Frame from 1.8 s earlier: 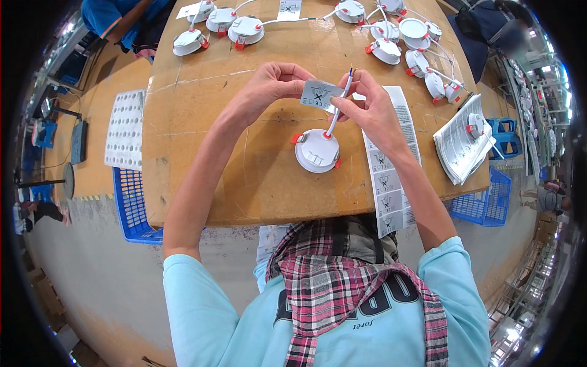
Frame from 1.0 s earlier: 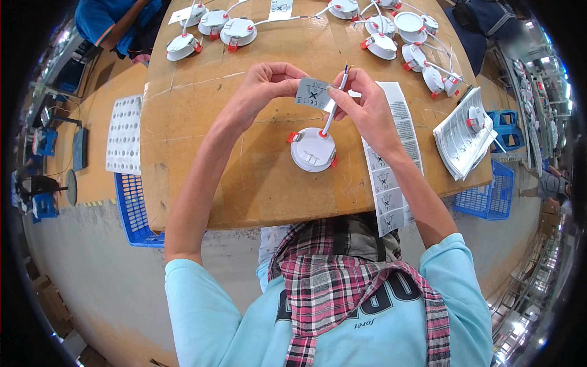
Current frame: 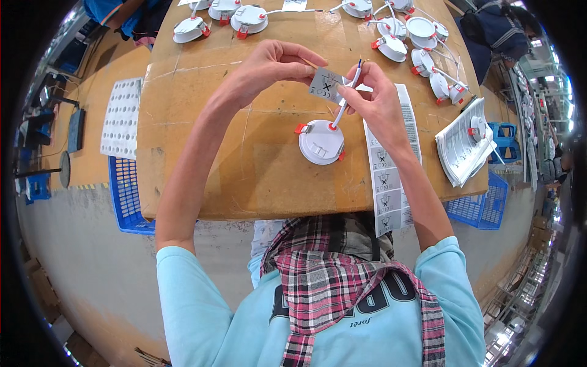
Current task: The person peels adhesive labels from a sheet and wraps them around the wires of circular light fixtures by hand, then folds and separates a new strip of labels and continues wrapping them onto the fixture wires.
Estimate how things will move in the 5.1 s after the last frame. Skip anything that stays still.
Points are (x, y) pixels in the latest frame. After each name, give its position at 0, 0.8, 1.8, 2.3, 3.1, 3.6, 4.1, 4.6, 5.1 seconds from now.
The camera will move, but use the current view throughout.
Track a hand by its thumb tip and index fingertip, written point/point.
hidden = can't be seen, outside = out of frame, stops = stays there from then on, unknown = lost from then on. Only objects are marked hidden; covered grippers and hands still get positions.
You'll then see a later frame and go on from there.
white round light fixture with wire and red clips: (321, 142) (326, 145) (325, 149) (316, 143) (297, 147) (289, 171) (216, 63) stops
silver printed adhesive label: (327, 85) (328, 89) (317, 97) (310, 91) (327, 84) (332, 110) (215, 13) (220, 10) (220, 10)
white round light fixture with wire and red clips: (392, 49) (392, 49) (392, 49) (392, 49) (392, 49) (392, 49) (382, 44) (331, 56) (297, 114)
left hand: (313, 70)/(321, 67) (322, 88)/(318, 93) (313, 89)/(317, 93) (304, 82)/(310, 87) (271, 160)/(304, 112) (239, 178)/(299, 132) (230, 73)/(218, 47) (306, 94)/(295, 51) (296, 130)/(291, 93)
right hand: (342, 88)/(348, 81) (347, 85)/(348, 79) (336, 90)/(333, 94) (331, 81)/(328, 93) (385, 68)/(349, 76) (335, 87)/(316, 94) (379, 60)/(387, 41) (340, 71)/(340, 54) (332, 59)/(323, 66)

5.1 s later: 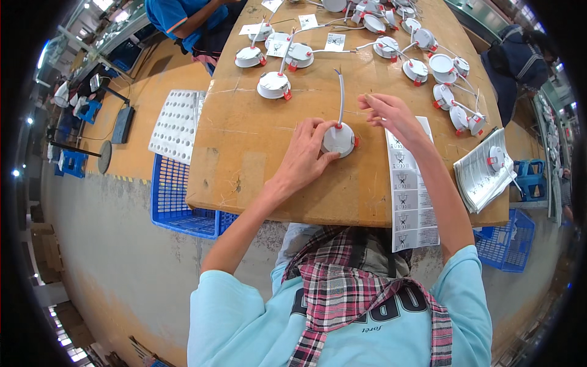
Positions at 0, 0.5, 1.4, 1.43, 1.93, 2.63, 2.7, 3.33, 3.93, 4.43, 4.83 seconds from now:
silver printed adhesive label: (410, 157) (410, 157) (410, 157) (410, 157) (410, 157) (425, 150) (426, 150) (419, 142) (431, 150) (488, 145) (452, 146)
left hand: (336, 154)/(334, 122) (348, 162)/(341, 132) (368, 171)/(361, 130) (377, 177)/(370, 137) (391, 124)/(389, 132) (395, 128)/(396, 136) (396, 129)/(397, 136) (399, 132)/(400, 141) (392, 122)/(386, 128) (421, 126)/(398, 95) (428, 128)/(424, 127)
right hand: (369, 95)/(362, 101) (353, 80)/(337, 95) (416, 122)/(414, 117) (417, 128)/(416, 122) (412, 154)/(412, 146) (409, 146)/(415, 137) (409, 146)/(415, 137) (409, 149)/(419, 146) (432, 151)/(433, 147) (491, 135)/(490, 127) (455, 130)/(452, 113)

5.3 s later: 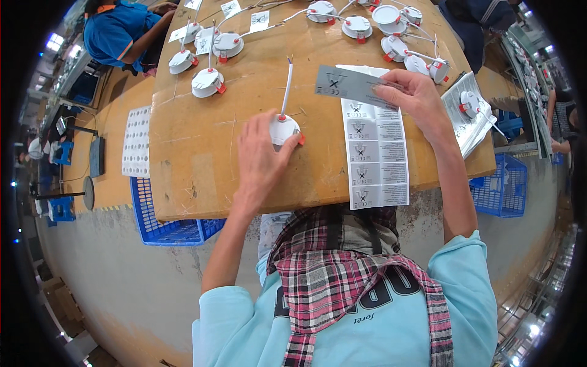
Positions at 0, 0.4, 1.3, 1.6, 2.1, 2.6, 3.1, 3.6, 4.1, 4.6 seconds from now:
white round light fixture with wire and red clips: (283, 131) (289, 144) (289, 144) (289, 144) (289, 144) (289, 144) (290, 146) (298, 141) (298, 140) (292, 148)
silver printed adhesive label: (354, 86) (313, 105) (297, 97) (296, 96) (296, 95) (295, 97) (298, 98) (305, 90) (305, 90) (301, 97)
left hand: (299, 136)/(270, 108) (274, 125)/(255, 96) (282, 92)/(284, 92) (281, 89)/(284, 90) (280, 89)/(284, 88) (280, 88)/(286, 89) (280, 91)/(281, 89) (310, 149)/(295, 122) unknown
right hand: (375, 89)/(373, 86) (322, 102)/(325, 103) (312, 97)/(315, 91) (311, 94)/(314, 88) unknown

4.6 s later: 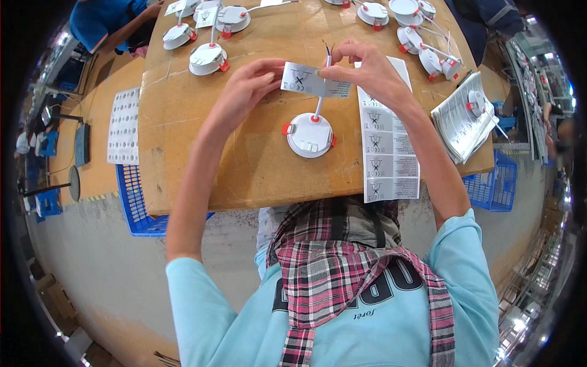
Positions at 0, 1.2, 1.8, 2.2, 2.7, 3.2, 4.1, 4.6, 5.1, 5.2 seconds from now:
white round light fixture with wire and red clips: (309, 135) (319, 121) (318, 120) (313, 119) (315, 117) (314, 119) (321, 129) (326, 128) (321, 122) (321, 122)
silver printed adhesive label: (313, 80) (317, 72) (314, 69) (311, 69) (313, 71) (308, 83) (313, 84) (341, 100) (376, 120) (375, 120)
left hand: (277, 72)/(285, 60) (309, 69)/(314, 68) (302, 67)/(307, 67) (299, 64)/(305, 66) (298, 71)/(302, 71) (300, 72)/(301, 73) (328, 122)/(320, 106) (327, 112)/(322, 107) (317, 100)/(310, 88) (300, 86)/(300, 69)
right hand: (324, 75)/(330, 71) (333, 68)/(333, 65) (331, 64)/(332, 61) (327, 66)/(331, 61) (326, 70)/(331, 64) (325, 79)/(326, 69) (336, 81)/(341, 65) (359, 105)/(346, 78) (401, 134)/(370, 77) (397, 130)/(371, 67)

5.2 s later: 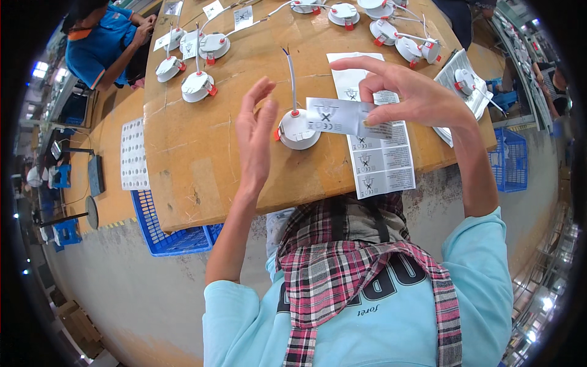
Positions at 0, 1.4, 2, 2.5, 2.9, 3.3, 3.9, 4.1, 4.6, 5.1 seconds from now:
silver printed adhesive label: (347, 118) (302, 84) (293, 77) (293, 76) (293, 82) (296, 83) (296, 73) (297, 78) (299, 86) (302, 87)
left hand: (273, 100)/(275, 83) (287, 86)/(288, 86) (277, 77)/(279, 75) (276, 76)/(279, 74) (279, 78)/(283, 75) (282, 80)/(285, 78) (316, 134)/(297, 111) (320, 138)/(298, 114) (280, 77)/(286, 64) (313, 73)/(328, 69)
right hand: (371, 124)/(333, 68) (326, 78)/(326, 76) (315, 70)/(315, 65) (316, 69)/(315, 64) (317, 72)/(320, 68) (294, 81)/(304, 75) (303, 72)/(315, 72) (303, 75)/(313, 72) (311, 83)/(317, 72) (316, 85)/(321, 74)

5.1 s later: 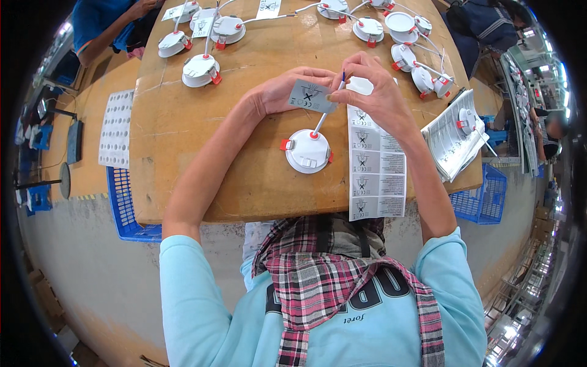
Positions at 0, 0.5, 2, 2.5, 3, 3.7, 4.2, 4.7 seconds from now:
white round light fixture with wire and red clips: (307, 151) (310, 148) (314, 142) (316, 140) (310, 140) (314, 144) (319, 137) (287, 166)
silver printed adhesive label: (313, 96) (316, 90) (313, 82) (316, 82) (310, 80) (308, 82) (323, 76) (312, 86)
left hand: (327, 84)/(341, 83) (307, 83)/(313, 82) (296, 74)/(303, 76) (294, 71)/(301, 74) (294, 72)/(296, 77) (303, 80)/(304, 83) (320, 113)/(305, 97) (283, 122)/(282, 135)
right hand: (331, 99)/(338, 89) (333, 90)/(338, 84) (331, 80)/(331, 78) (331, 77)/(332, 72) (327, 79)/(330, 76) (325, 84)/(324, 71) (338, 82)/(343, 73) (392, 49)/(347, 63)

